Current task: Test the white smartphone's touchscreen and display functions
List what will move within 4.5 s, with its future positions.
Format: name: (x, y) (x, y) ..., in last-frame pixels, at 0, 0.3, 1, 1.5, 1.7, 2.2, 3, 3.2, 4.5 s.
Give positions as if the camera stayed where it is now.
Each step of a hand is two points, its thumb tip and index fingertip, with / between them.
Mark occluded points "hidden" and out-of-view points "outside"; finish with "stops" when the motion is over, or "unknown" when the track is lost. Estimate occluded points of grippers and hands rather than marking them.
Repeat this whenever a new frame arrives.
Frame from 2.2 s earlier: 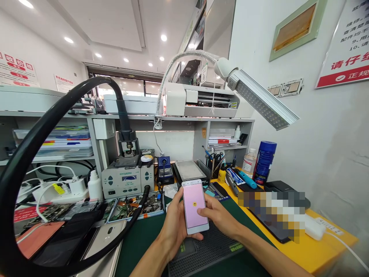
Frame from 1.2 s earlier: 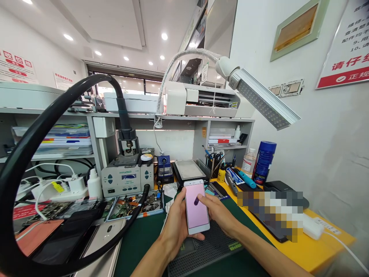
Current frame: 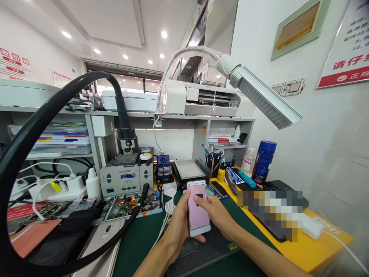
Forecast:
right hand: (195, 196)/(194, 205) (192, 203)/(193, 205) (198, 208)/(193, 201) (202, 192)/(192, 199) (203, 191)/(192, 199) (202, 191)/(192, 200) (197, 194)/(195, 208) (196, 195)/(195, 208) (190, 207)/(192, 206)

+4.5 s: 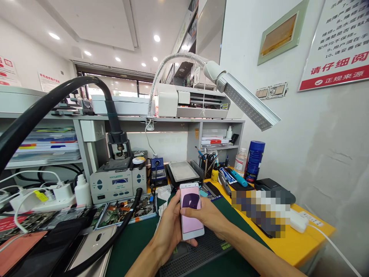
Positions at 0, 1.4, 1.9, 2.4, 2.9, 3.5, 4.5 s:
right hand: (183, 209)/(185, 208) (194, 204)/(187, 200) (196, 194)/(190, 202) (196, 191)/(191, 202) (195, 191)/(196, 205) (190, 194)/(189, 200) (183, 207)/(184, 197)

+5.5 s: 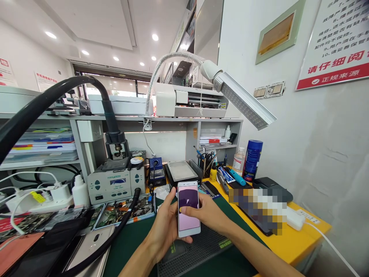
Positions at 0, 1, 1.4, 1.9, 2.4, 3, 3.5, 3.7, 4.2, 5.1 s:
right hand: (183, 208)/(182, 202) (190, 192)/(185, 199) (185, 212)/(182, 199) (185, 205)/(182, 200) (190, 192)/(187, 203) (182, 211)/(183, 206) (191, 192)/(186, 203) (191, 191)/(188, 201) (190, 197)/(185, 199) (191, 195)/(188, 200)

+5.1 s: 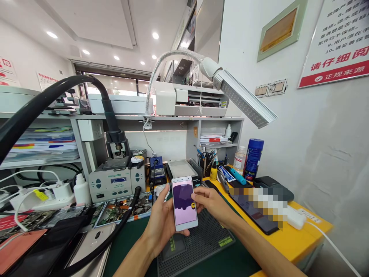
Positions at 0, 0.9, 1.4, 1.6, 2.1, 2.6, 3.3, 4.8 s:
white smartphone: (184, 203) (183, 203) (186, 204) (188, 206) (188, 207) (192, 210) (194, 210) (190, 207)
left hand: (174, 186)/(193, 194) (170, 186)/(192, 195) (174, 187)/(195, 196) (177, 189)/(197, 197) (178, 189)/(198, 198) (183, 191)/(200, 198) (184, 192)/(201, 198) (178, 188)/(199, 196)
right hand: (191, 194)/(187, 199) (191, 209)/(185, 197) (194, 190)/(191, 197) (196, 186)/(193, 195) (196, 186)/(194, 194) (190, 191)/(189, 195) (188, 191)/(190, 195) (200, 183)/(194, 191)

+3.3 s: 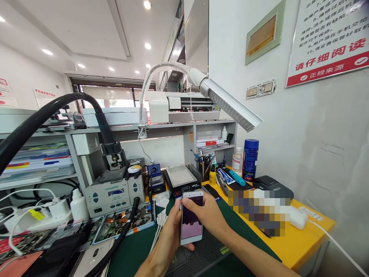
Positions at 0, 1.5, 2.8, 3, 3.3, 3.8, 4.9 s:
right hand: (185, 199)/(188, 202) (197, 189)/(192, 198) (185, 199)/(190, 197) (184, 201)/(190, 198) (186, 198)/(194, 201) (188, 194)/(197, 202) (196, 188)/(194, 202)

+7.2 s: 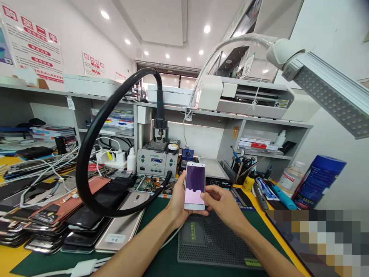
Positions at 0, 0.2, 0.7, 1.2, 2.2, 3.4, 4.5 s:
white smartphone: (195, 185) (196, 186) (198, 189) (197, 190) (197, 190) (201, 194) (199, 193)
left hand: (190, 172)/(208, 185) (191, 173)/(210, 188) (191, 174)/(211, 191) (190, 174)/(208, 193) (190, 174)/(210, 192) (196, 178)/(214, 196) (193, 176)/(211, 195)
right hand: (202, 194)/(199, 192) (201, 192)/(201, 195) (201, 189)/(206, 200) (199, 196)/(202, 200) (199, 200)/(203, 201) (194, 194)/(197, 200) (201, 214)/(198, 201)

